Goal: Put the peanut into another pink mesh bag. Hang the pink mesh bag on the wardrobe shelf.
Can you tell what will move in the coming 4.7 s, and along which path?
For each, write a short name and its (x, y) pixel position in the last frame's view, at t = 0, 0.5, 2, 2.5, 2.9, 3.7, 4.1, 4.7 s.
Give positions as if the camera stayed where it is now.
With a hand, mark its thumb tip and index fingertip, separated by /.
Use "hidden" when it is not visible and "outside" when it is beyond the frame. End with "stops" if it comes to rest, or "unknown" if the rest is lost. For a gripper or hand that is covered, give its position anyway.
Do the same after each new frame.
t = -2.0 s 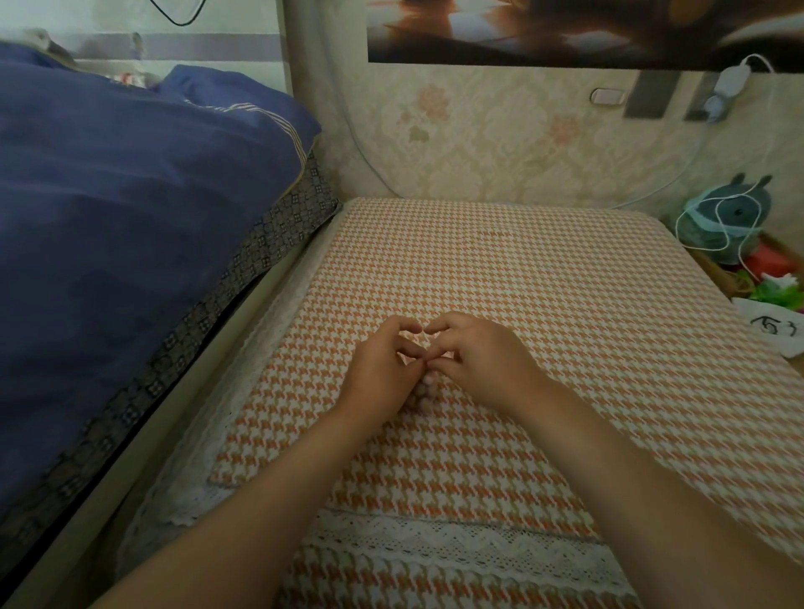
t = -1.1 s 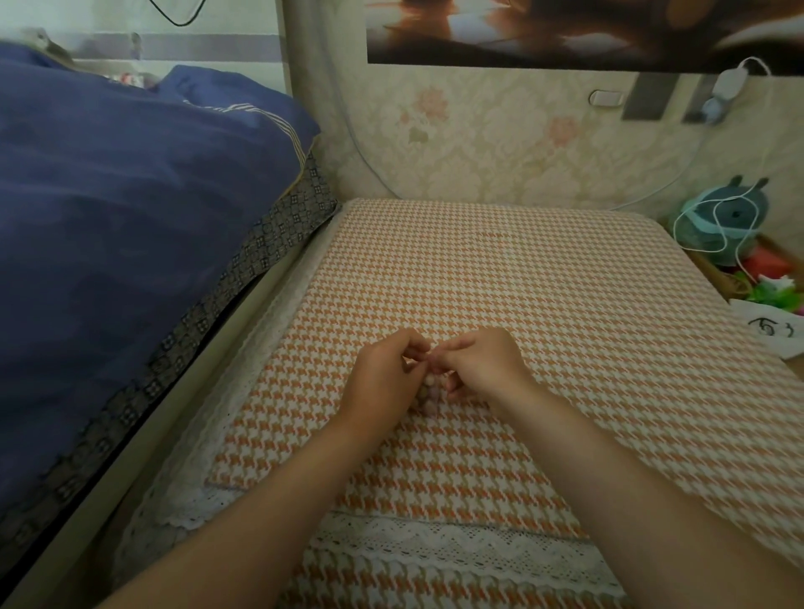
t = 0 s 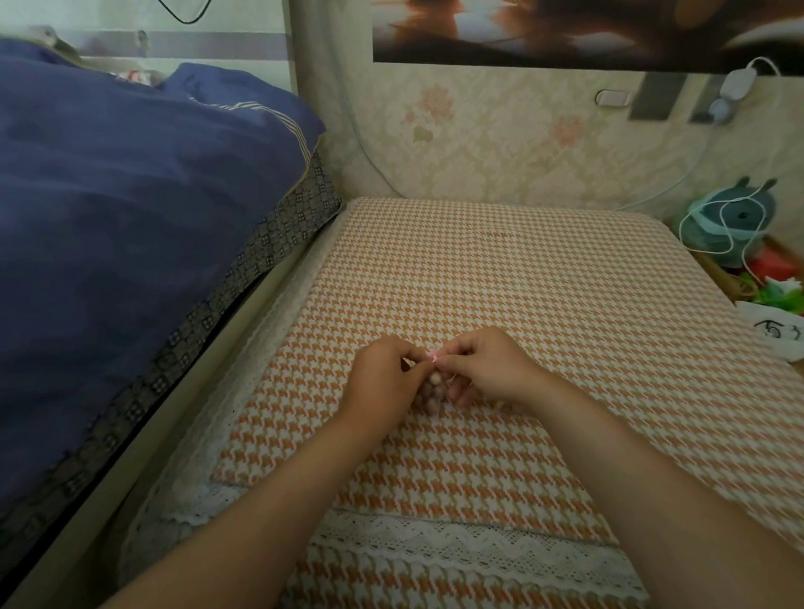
pink mesh bag of peanuts: (431, 388) (430, 387) (429, 374) (489, 345) (565, 361) outside hidden hidden
pink mesh bag of peanuts: (492, 403) (492, 403) (518, 392) (576, 368) (642, 378) outside hidden hidden
left hand: (434, 360)/(433, 365) (414, 359)/(414, 373) (437, 372)/(415, 368) (510, 365)/(492, 331) (584, 384)/(570, 357) outside unknown
right hand: (437, 360)/(432, 366) (435, 359)/(444, 380) (515, 341)/(513, 352) (557, 378)/(573, 392) (640, 389)/(639, 367) outside unknown

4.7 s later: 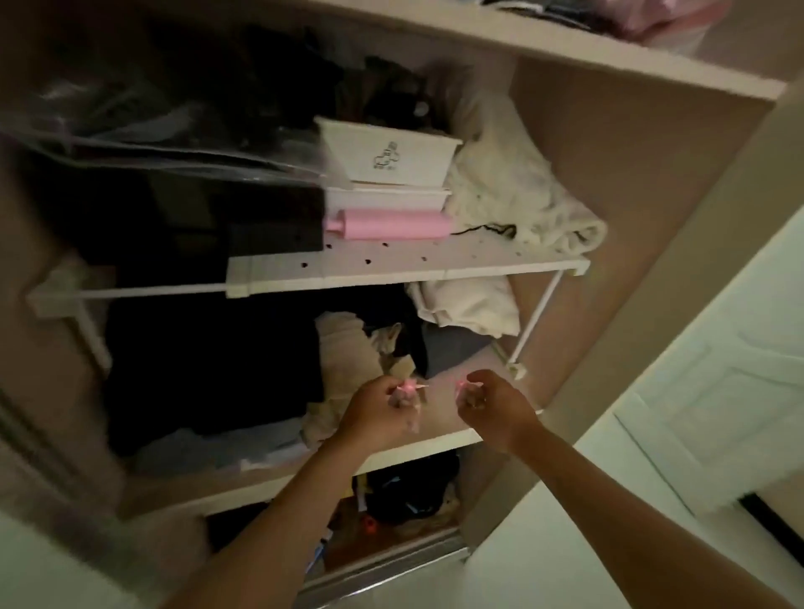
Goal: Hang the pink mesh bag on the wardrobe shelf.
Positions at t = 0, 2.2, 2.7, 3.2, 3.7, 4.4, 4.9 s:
pink mesh bag of peanuts: (406, 397) (463, 380) (468, 379) (466, 380) (534, 339) outside outside
pink mesh bag of peanuts: (471, 396) (525, 385) (526, 384) (526, 384) (526, 384) (526, 384) hidden
left hand: (415, 411)/(417, 402) (530, 377)/(531, 376) (469, 358)/(475, 360) (469, 374)/(468, 372) (532, 327)/(530, 332) outside outside
right hand: (465, 405)/(469, 395) (528, 404)/(526, 377) (503, 374)/(495, 367) (467, 388)/(468, 377) (526, 350)/(533, 325) (791, 120)/outside (767, 41)/(769, 49)

